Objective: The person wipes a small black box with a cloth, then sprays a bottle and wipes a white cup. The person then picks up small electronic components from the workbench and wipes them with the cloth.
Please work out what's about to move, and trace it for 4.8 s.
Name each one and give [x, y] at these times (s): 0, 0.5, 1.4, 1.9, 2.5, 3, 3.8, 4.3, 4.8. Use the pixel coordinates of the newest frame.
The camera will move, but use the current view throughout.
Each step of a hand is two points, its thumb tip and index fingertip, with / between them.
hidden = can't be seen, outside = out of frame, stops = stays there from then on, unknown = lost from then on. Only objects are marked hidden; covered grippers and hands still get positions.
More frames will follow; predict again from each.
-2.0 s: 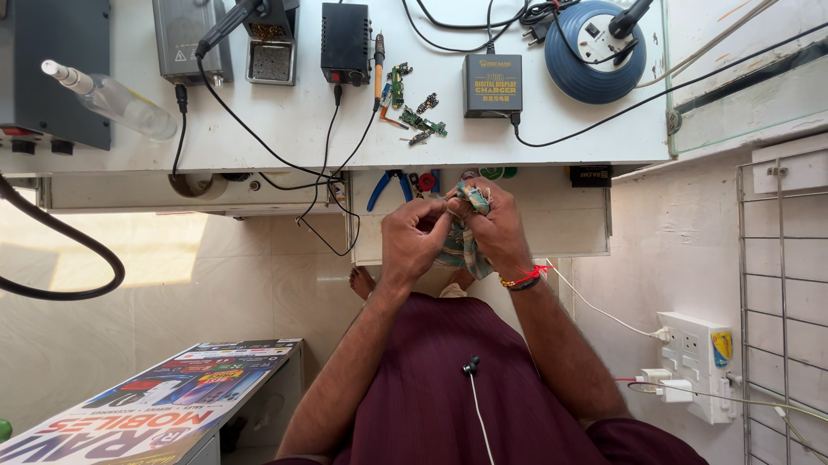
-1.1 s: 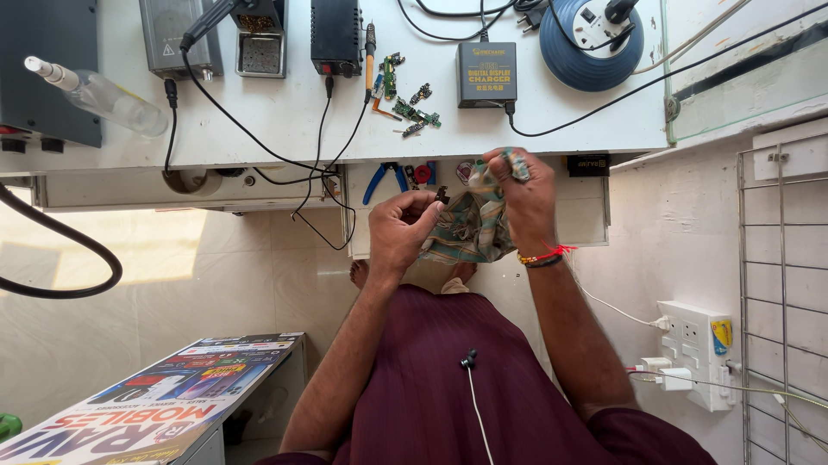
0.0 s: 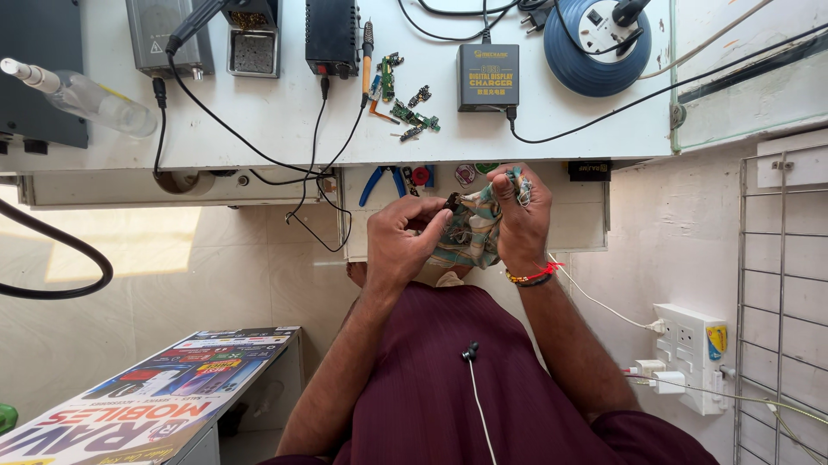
striped cloth: [476, 225] [478, 219] [470, 238] [460, 237] [456, 237] [459, 242] [456, 233] [474, 232] [464, 235]
small dark circuit board: [453, 201] [451, 214] [455, 226] [446, 213] [443, 212] [439, 214] [440, 206] [460, 209] [442, 210]
left hand: [446, 214]/[445, 203] [451, 223]/[452, 215] [445, 235]/[448, 220] [440, 227]/[438, 196] [442, 229]/[441, 210] [445, 229]/[437, 198] [444, 230]/[435, 193] [451, 238]/[452, 209] [440, 219]/[439, 207]
right hand: [500, 177]/[491, 177] [490, 181]/[493, 170] [472, 236]/[467, 216] [455, 221]/[468, 202] [448, 207]/[453, 199] [449, 224]/[449, 210] [446, 215]/[451, 196] [494, 196]/[492, 192] [472, 208]/[479, 198]

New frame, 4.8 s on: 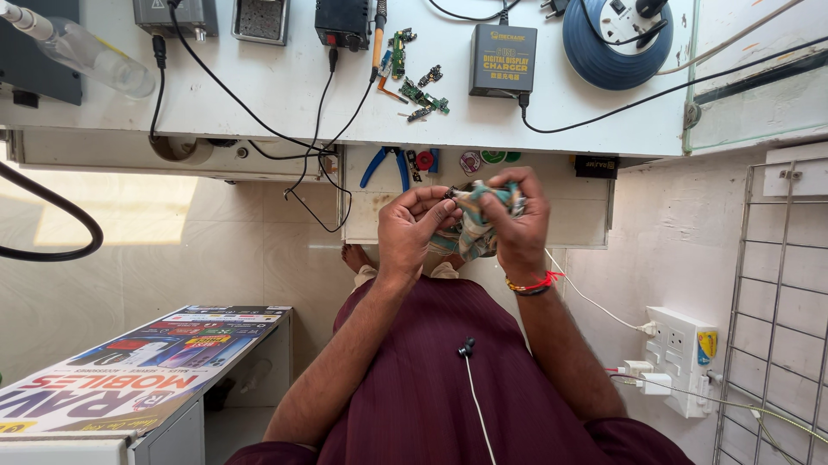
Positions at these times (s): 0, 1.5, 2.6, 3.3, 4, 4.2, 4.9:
striped cloth: [474, 220] [463, 224] [460, 222] [458, 225] [451, 226] [461, 211] [458, 219]
small dark circuit board: [452, 194] [452, 195] [440, 190] [434, 187] [432, 187] [438, 185] [444, 191]
left hand: [448, 204]/[448, 191] [449, 208]/[446, 182] [443, 206]/[435, 171] [436, 200]/[428, 167] [436, 199]/[428, 168] [440, 200]/[432, 169] [442, 209]/[442, 176]
right hand: [484, 193]/[491, 184] [455, 191]/[458, 175] [461, 201]/[457, 195] [450, 212]/[448, 204] [443, 204]/[440, 191] [460, 182]/[456, 170] [452, 181]/[456, 171]

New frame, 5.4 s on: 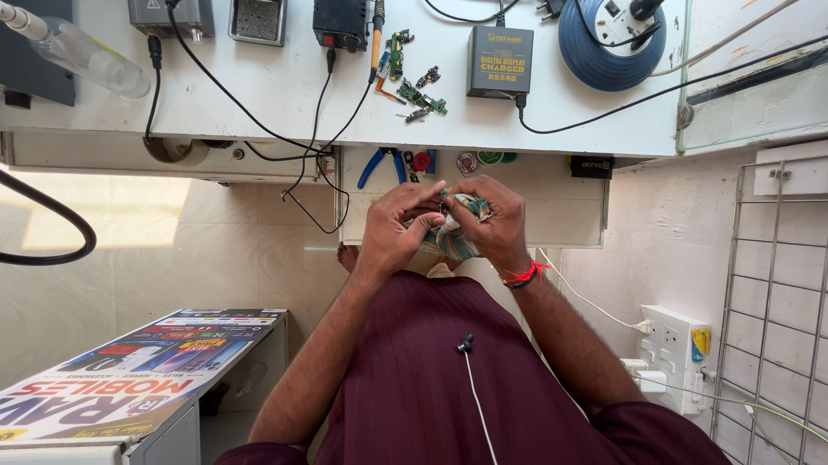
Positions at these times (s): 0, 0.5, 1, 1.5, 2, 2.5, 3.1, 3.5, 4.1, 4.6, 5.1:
left hand: [439, 214]/[443, 183] [447, 208]/[452, 179] [451, 204]/[453, 176] [441, 197]/[437, 168] [447, 202]/[441, 174] [441, 199]/[436, 171] [436, 200]/[434, 179] [441, 206]/[437, 184] [440, 207]/[441, 188] [438, 207]/[441, 192] [448, 208]/[451, 194]
right hand: [448, 201]/[449, 193] [460, 193]/[460, 185] [460, 187]/[462, 181] [442, 198]/[449, 193] [450, 195]/[452, 192] [447, 193]/[449, 189] [446, 197]/[447, 194] [448, 204]/[446, 203] [450, 202]/[449, 194] [445, 198]/[463, 188] [454, 196]/[477, 190]

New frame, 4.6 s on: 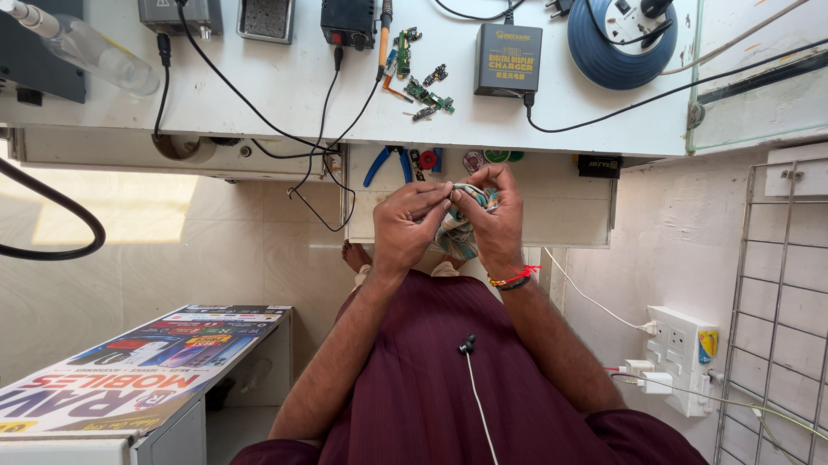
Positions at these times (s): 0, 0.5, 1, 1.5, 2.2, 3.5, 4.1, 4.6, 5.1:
striped cloth: [462, 223] [468, 225] [456, 225] [448, 225] [449, 226] [456, 226] [444, 229] [451, 226] [439, 230]
small dark circuit board: [452, 192] [459, 195] [428, 188] [440, 195] [440, 189] [448, 191] [441, 190] [447, 193] [427, 189]
left hand: [446, 203]/[449, 187] [456, 204]/[460, 189] [432, 192]/[430, 174] [436, 202]/[437, 185] [439, 197]/[438, 177] [442, 197]/[445, 182] [436, 199]/[435, 184] [440, 203]/[440, 188] [427, 195]/[428, 182]
right hand: [454, 194]/[471, 184] [463, 192]/[486, 186] [462, 198]/[486, 191] [448, 193]/[462, 190] [447, 189]/[461, 185] [452, 187]/[468, 188] [446, 190]/[461, 187] [457, 179]/[471, 181] [435, 201]/[437, 191]

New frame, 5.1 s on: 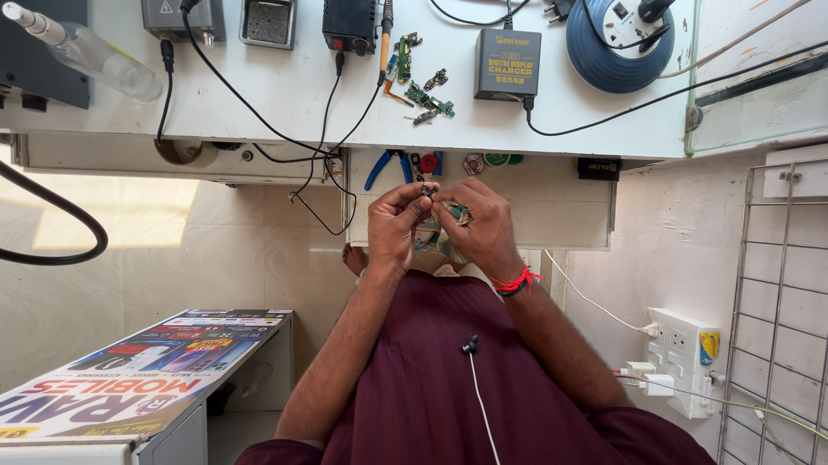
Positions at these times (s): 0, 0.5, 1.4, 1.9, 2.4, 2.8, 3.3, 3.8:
striped cloth: [440, 232] [434, 223] [430, 231] [430, 229] [446, 231] [458, 230] [507, 233] [537, 239]
small dark circuit board: [427, 192] [424, 181] [415, 183] [415, 185] [435, 198] [446, 202] [477, 200] [509, 158]
left hand: [428, 198]/[428, 185] [424, 189]/[422, 176] [411, 190]/[409, 179] [415, 191]/[413, 178] [435, 204]/[436, 190] [444, 204]/[447, 194] [476, 199]/[480, 193] [526, 167]/[524, 157]
right hand: [436, 204]/[438, 194] [435, 197]/[435, 175] [431, 200]/[425, 190] [434, 212]/[428, 199] [454, 206]/[449, 195] [462, 214]/[456, 201] [519, 207]/[519, 198] [563, 244]/[555, 237]

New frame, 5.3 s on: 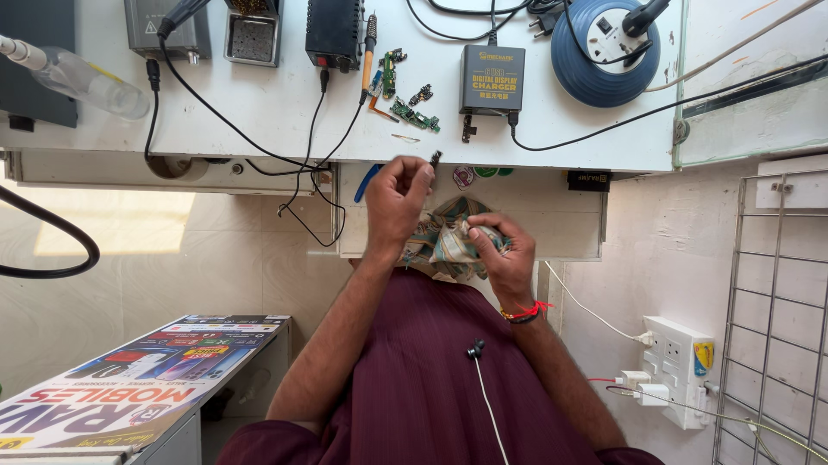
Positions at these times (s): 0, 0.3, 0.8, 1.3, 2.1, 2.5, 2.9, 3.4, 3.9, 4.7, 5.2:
striped cloth: [450, 239] [445, 242] [441, 240] [448, 243] [430, 246] [400, 248] [378, 244] [375, 240] [384, 243] [452, 241] [503, 237]
small narrow circuit board: [435, 160] [439, 203] [439, 197] hidden hidden hidden hidden hidden hidden [442, 228] [469, 217]
thin wooden toothpick: [405, 137] [405, 137] [405, 137] [405, 137] [364, 216] [97, 202] hidden hidden hidden hidden hidden
left hand: [428, 166]/[428, 171] [436, 203]/[441, 193] [432, 205]/[436, 196] [394, 136]/[402, 118] [343, 223]/[347, 225] [106, 198]/[108, 191] [79, 162]/[78, 142] [73, 158]/[68, 145] [239, 225]/[241, 227] [455, 244]/[453, 211] [484, 234]/[481, 213]
right hand: [472, 230]/[471, 221] [443, 204]/[446, 196] [434, 204]/[441, 184] [477, 218]/[472, 212] [452, 223]/[449, 217] [414, 222]/[412, 216] [384, 224]/[385, 220] [376, 219]/[377, 216] [388, 231]/[385, 223] [447, 220]/[440, 223] [517, 209]/[517, 197]

